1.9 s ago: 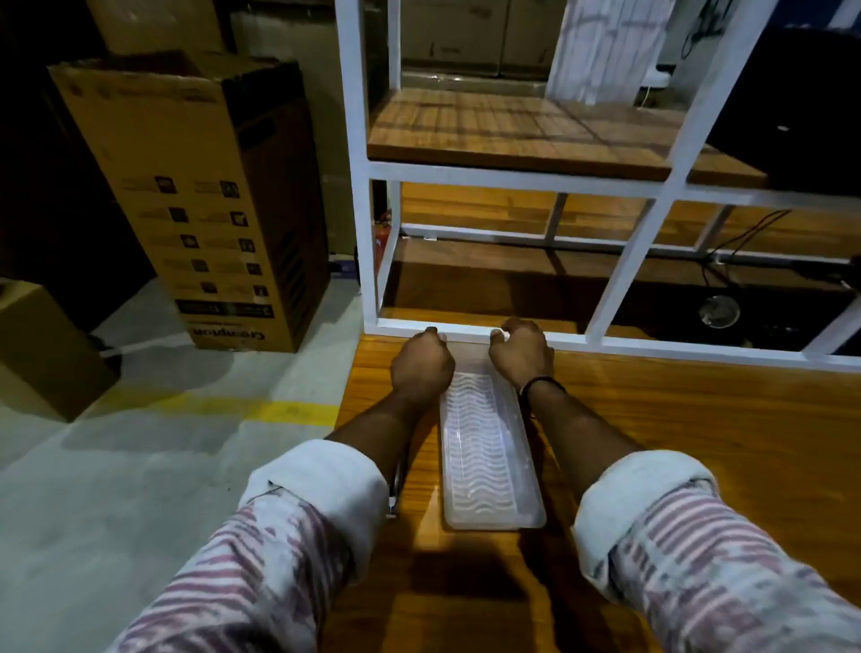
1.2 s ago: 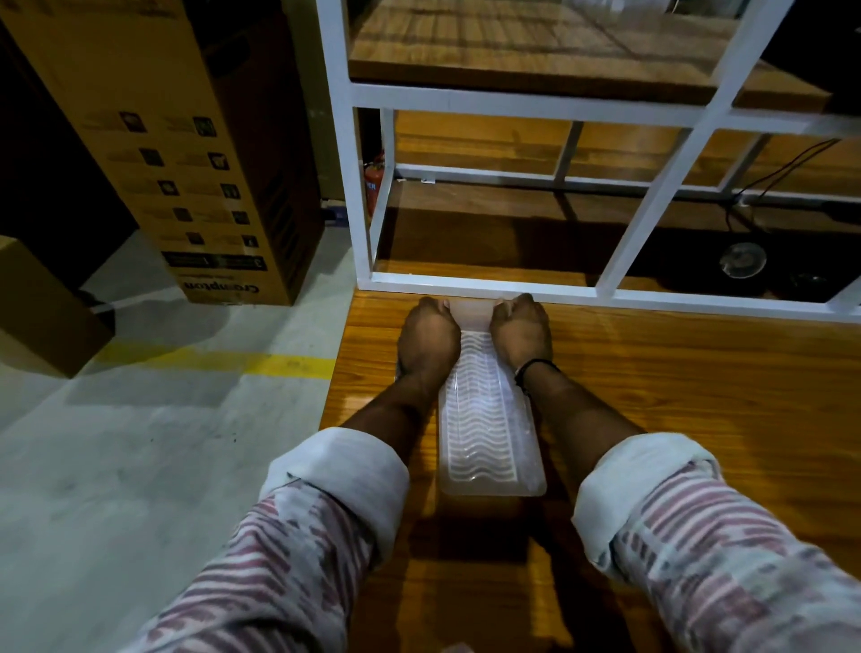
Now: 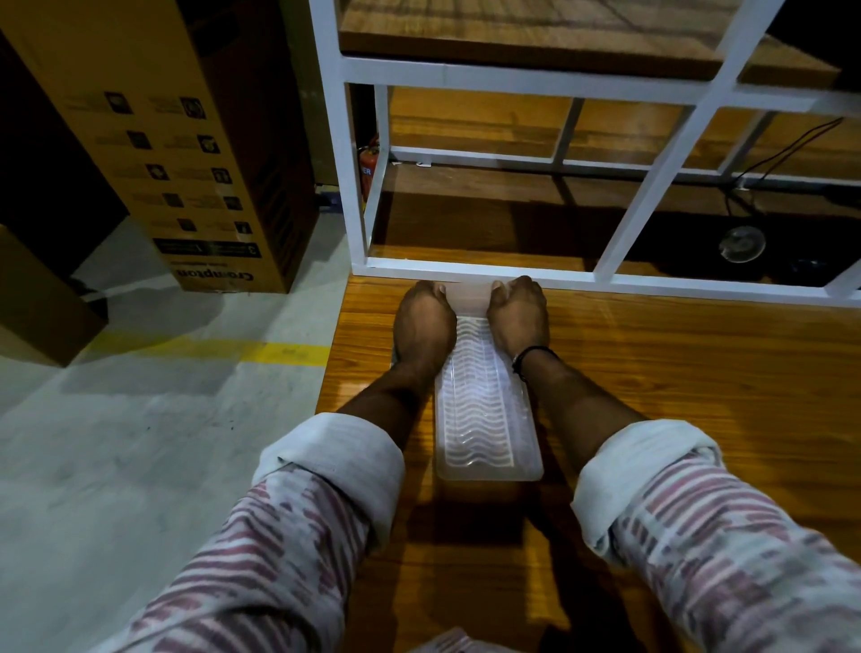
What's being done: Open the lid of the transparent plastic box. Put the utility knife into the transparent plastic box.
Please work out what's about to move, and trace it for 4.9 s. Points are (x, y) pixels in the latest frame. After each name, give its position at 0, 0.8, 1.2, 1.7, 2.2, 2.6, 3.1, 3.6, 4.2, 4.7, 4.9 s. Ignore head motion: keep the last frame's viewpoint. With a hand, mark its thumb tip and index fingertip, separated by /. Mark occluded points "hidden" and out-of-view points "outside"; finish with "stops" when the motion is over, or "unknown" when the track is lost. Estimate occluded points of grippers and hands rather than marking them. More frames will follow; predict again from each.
transparent plastic lid: (480, 374) (481, 377) (481, 376) (479, 378) (486, 370) (492, 377) (594, 397) (578, 405) stops
transparent plastic box with white wavy insert: (479, 381) (480, 383) (481, 382) (482, 384) (485, 377) (482, 383) (495, 391) stops
utility knife: (400, 393) (400, 393) (400, 393) (400, 393) (400, 393) (400, 393) (400, 393) (400, 393) (402, 388) (424, 389) (470, 392)
left hand: (438, 281)/(437, 292) (454, 328)/(424, 325) (456, 344)/(431, 339) (454, 346)/(434, 344) (443, 344)/(457, 362) (439, 356)/(446, 369) (449, 356)/(454, 369) (406, 407)/(378, 395) (405, 420)/(390, 422) (428, 398)/(428, 408) (473, 411)/(466, 413)
right hand: (500, 280)/(510, 288) (499, 322)/(522, 333) (498, 337)/(526, 348) (483, 362)/(491, 347) (428, 465)/(474, 372) (445, 434)/(475, 361) (602, 411)/(615, 344) (599, 444)/(604, 407) (582, 447)/(585, 401) (564, 427)/(558, 393) (531, 389)/(524, 383)

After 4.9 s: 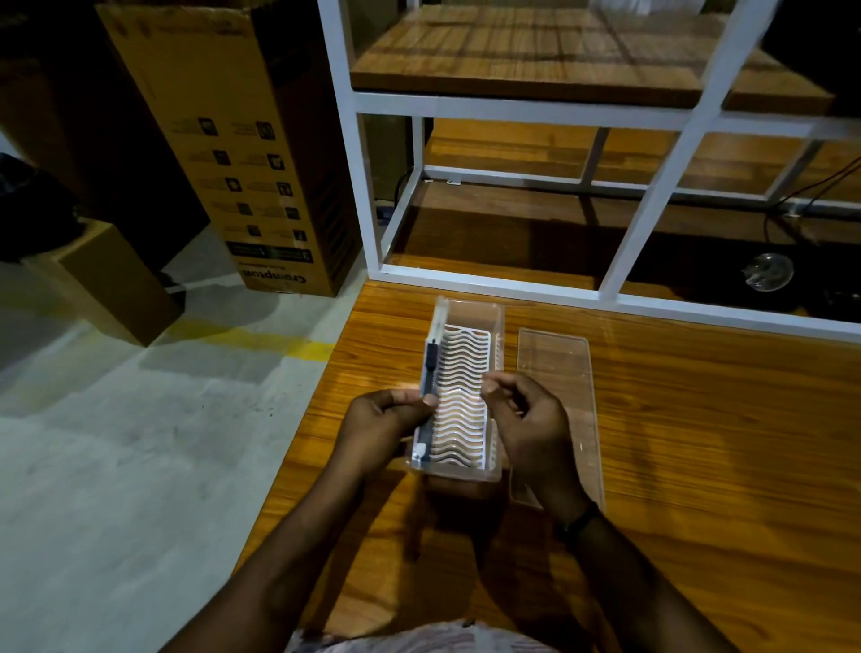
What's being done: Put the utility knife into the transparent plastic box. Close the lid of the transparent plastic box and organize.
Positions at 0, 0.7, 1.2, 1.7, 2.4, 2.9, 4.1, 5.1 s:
transparent plastic lid: (557, 415) (557, 415) (557, 415) (557, 415) (557, 415) (557, 415) (502, 384) (466, 380)
utility knife: (429, 384) (483, 395) (474, 393) (467, 391) (451, 369) (449, 386) (459, 397) (459, 397)
left hand: (433, 402)/(429, 405) (484, 495)/(479, 391) (477, 476)/(473, 384) (477, 461)/(465, 375) (403, 401)/(401, 368) (401, 414)/(405, 389) (420, 424)/(422, 389) (428, 427)/(425, 405)
right hand: (487, 388)/(481, 382) (491, 359)/(480, 382) (475, 378)/(474, 369) (461, 404)/(459, 383) (445, 393)/(446, 349) (440, 410)/(441, 395) (479, 388)/(484, 361) (501, 419)/(508, 398)

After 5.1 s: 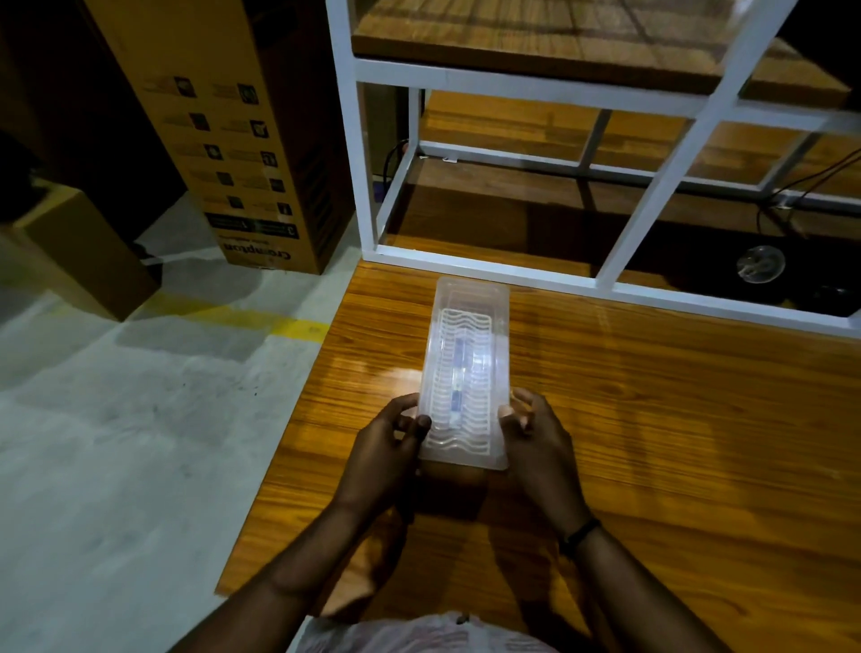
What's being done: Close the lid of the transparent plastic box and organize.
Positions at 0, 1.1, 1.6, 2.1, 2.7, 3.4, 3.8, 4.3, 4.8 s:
left hand: (428, 416)/(425, 393) (436, 345)/(434, 291) (447, 322)/(439, 283) (447, 319)/(439, 287) (438, 317)/(436, 288) (427, 347)/(411, 336) (430, 368)/(433, 375) (420, 377)/(423, 384) (422, 381)/(418, 382)
right hand: (501, 408)/(508, 387) (484, 338)/(495, 306) (474, 322)/(482, 294) (471, 316)/(484, 283) (496, 320)/(506, 293) (509, 350)/(528, 341) (512, 373)/(506, 375) (507, 388)/(510, 389) (495, 388)/(505, 391)

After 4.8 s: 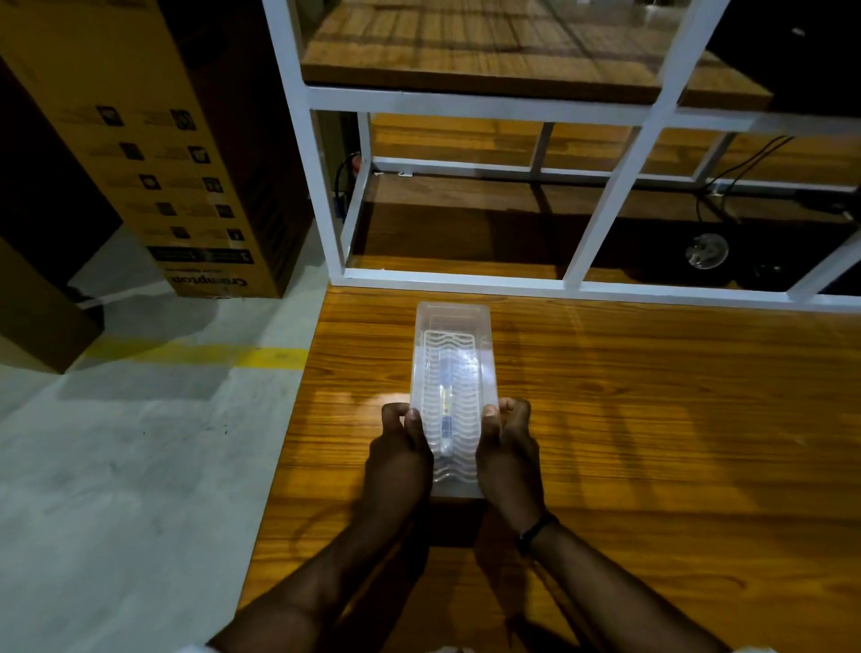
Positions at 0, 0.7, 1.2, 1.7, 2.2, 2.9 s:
left hand: (413, 407)/(409, 408) (443, 378)/(437, 353) (450, 343)/(430, 312) (451, 343)/(430, 313) (446, 409)/(435, 367) (447, 398)/(437, 373)
right hand: (488, 405)/(497, 405) (457, 383)/(474, 347) (457, 344)/(470, 321) (455, 341)/(472, 311) (456, 409)/(473, 365) (460, 395)/(465, 370)

